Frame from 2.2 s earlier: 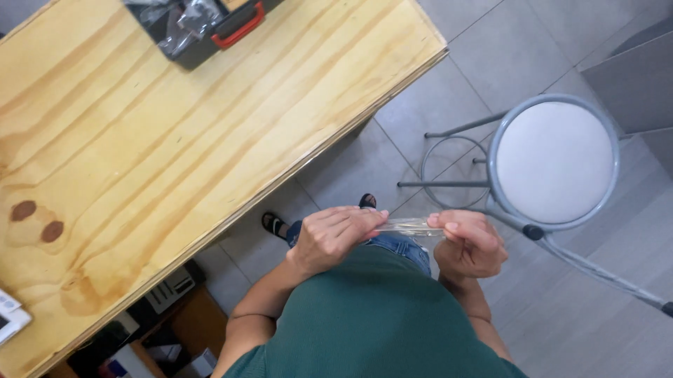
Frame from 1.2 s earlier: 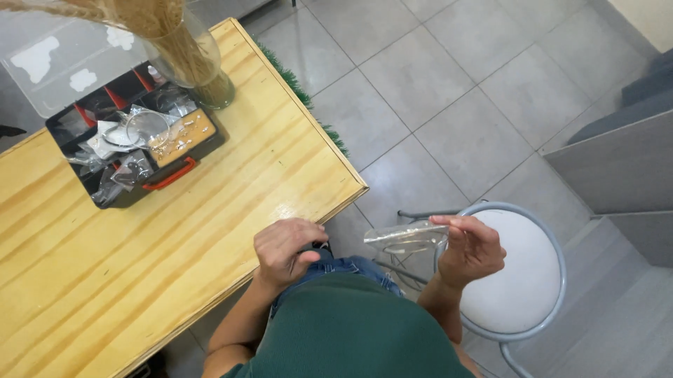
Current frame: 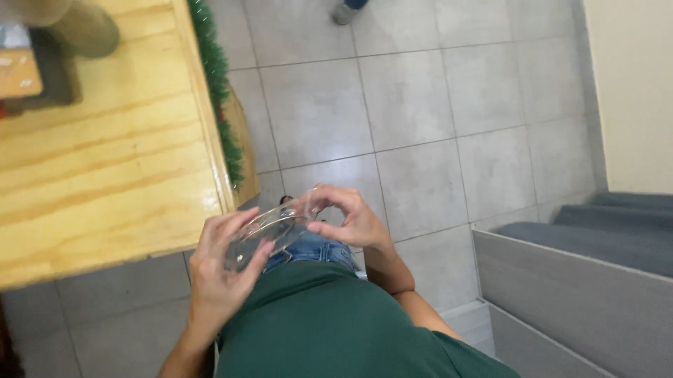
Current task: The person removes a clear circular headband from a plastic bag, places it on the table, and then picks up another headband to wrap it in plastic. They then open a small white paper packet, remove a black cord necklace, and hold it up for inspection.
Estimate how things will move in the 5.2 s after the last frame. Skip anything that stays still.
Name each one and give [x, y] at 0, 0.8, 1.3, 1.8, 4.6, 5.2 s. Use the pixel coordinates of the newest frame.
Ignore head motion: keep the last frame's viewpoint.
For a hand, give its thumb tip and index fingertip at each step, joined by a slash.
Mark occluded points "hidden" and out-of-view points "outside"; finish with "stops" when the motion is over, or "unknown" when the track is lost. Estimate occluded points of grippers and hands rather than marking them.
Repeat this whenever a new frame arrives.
clear bag of thin wire bangles with tag: [269, 231] [167, 236] hidden hidden hidden hidden
left hand: [267, 247]/[248, 210] [23, 295]/outside unknown
right hand: [304, 229]/[297, 206] [91, 157]/[84, 145] [41, 230]/[43, 210] [46, 146]/[63, 122] unknown

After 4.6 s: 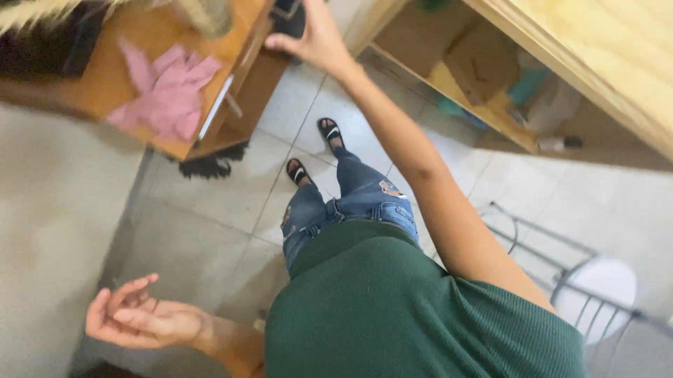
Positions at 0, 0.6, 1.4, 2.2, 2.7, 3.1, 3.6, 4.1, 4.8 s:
left hand: [119, 314]/[107, 295] [515, 176]/[519, 171] outside outside outside outside outside outside outside

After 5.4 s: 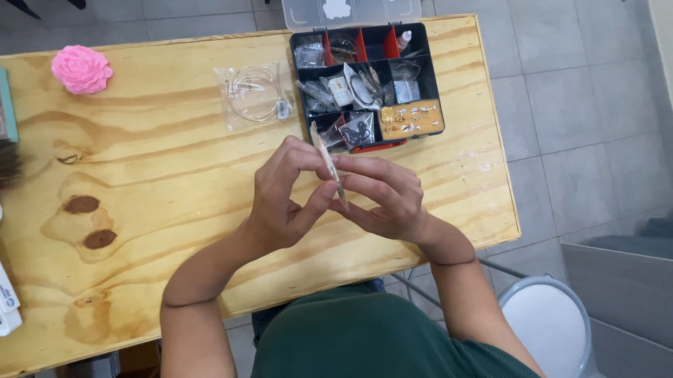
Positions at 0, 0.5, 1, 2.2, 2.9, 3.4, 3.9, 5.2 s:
silver bangle: [329, 166] [332, 179] [337, 177] [365, 134] [361, 146] [367, 144] [362, 158] [323, 143]
small clear plastic bag: [326, 160] [329, 176] [334, 173] [360, 136] [349, 142] [355, 144] [353, 156] [345, 144]
left hand: [335, 182]/[329, 175] [347, 199]/[337, 191] [340, 198]/[332, 199] [374, 204]/[375, 200] [323, 139]/[305, 120] [324, 157]/[323, 146] [328, 174]/[335, 158] [302, 152]/[299, 139]
right hand: [326, 199]/[335, 180] [331, 218]/[341, 193] [350, 213]/[349, 195] [390, 126]/[394, 126] [383, 141]/[386, 132] [388, 134]/[389, 125] [382, 142]/[384, 133] [384, 154]/[391, 111]

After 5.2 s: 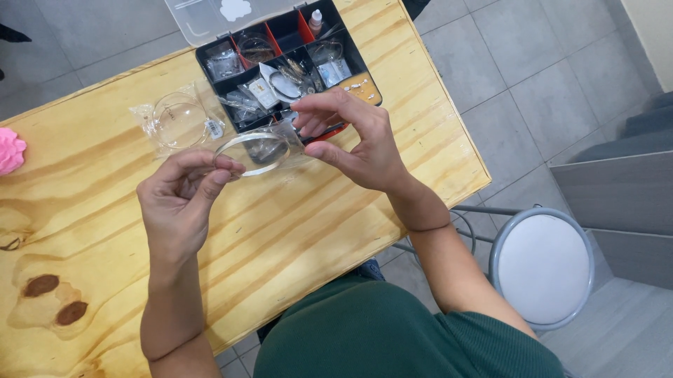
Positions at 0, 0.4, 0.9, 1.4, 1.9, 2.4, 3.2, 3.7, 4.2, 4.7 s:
silver bangle: [252, 153] [251, 154] [253, 154] [253, 155] [251, 157] [250, 158] [248, 157] [254, 156] [252, 154] [52, 297]
small clear plastic bag: [268, 150] [266, 151] [265, 152] [265, 152] [267, 152] [267, 156] [265, 155] [267, 155] [279, 137] [190, 217]
left hand: [230, 170]/[222, 158] [228, 170]/[221, 159] [230, 170]/[224, 159] [229, 170]/[225, 160] [226, 171]/[221, 161] [225, 172]/[220, 162] [224, 172]/[219, 162] [231, 172]/[226, 161] [229, 179]/[222, 167] [87, 297]/[80, 305]
right hand: [300, 153]/[295, 106] [300, 148]/[295, 110] [296, 150]/[291, 120] [297, 150]/[293, 123] [306, 137]/[296, 116] [311, 148]/[323, 156] [305, 147]/[310, 143] [314, 127]/[304, 122] [313, 124]/[311, 119] [219, 187]/[217, 181]

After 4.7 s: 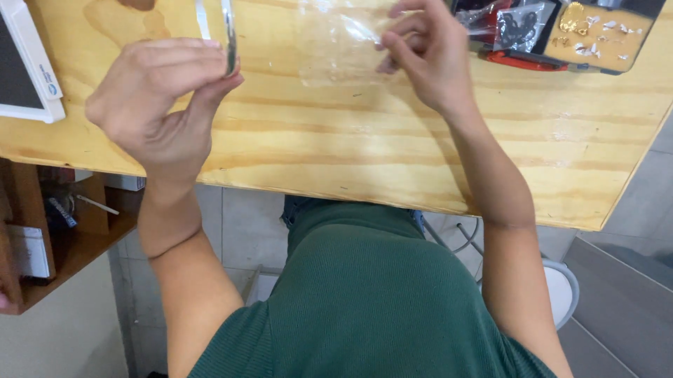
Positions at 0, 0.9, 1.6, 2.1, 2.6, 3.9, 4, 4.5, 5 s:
silver bangle: [216, 26] [301, 5] [313, 2] stops
small clear plastic bag: [342, 44] [318, 4] stops
white packet with black cord loop: hidden hidden hidden hidden hidden [492, 42] [488, 46] [479, 55] [498, 50]
left hand: [241, 57]/[230, 61] [319, 37]/[309, 19] [339, 66]/[320, 13] [409, 212]/[426, 133] [480, 75]/[476, 58] [451, 74]/[454, 43] [450, 80]/[454, 49] [442, 90]/[445, 60] [461, 74]/[463, 39]
right hand: [386, 33]/[392, 25] [390, 92]/[405, 60] unknown

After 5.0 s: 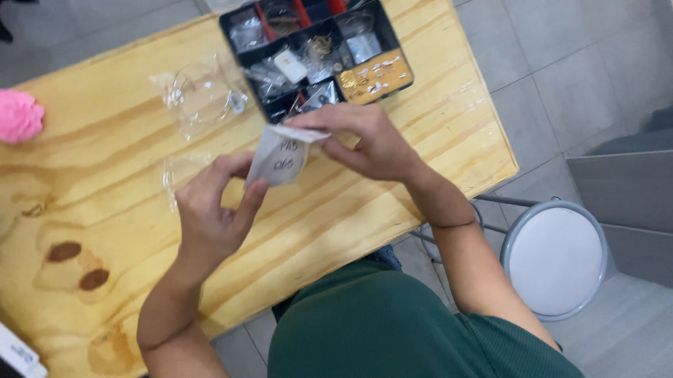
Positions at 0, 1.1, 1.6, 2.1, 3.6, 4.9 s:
white packet with black cord loop: [282, 153] [279, 137] [275, 133] [266, 148] [276, 154] [300, 143]
left hand: [270, 181]/[261, 158] [254, 146]/[264, 136] [256, 149]/[253, 145] [245, 148]/[238, 144] [259, 151]/[268, 140] unknown
right hand: [310, 141]/[288, 121] [318, 113]/[314, 140] [300, 112]/[308, 129] [295, 144]/[286, 129] [291, 142]/[291, 105] [311, 134]/[312, 117]

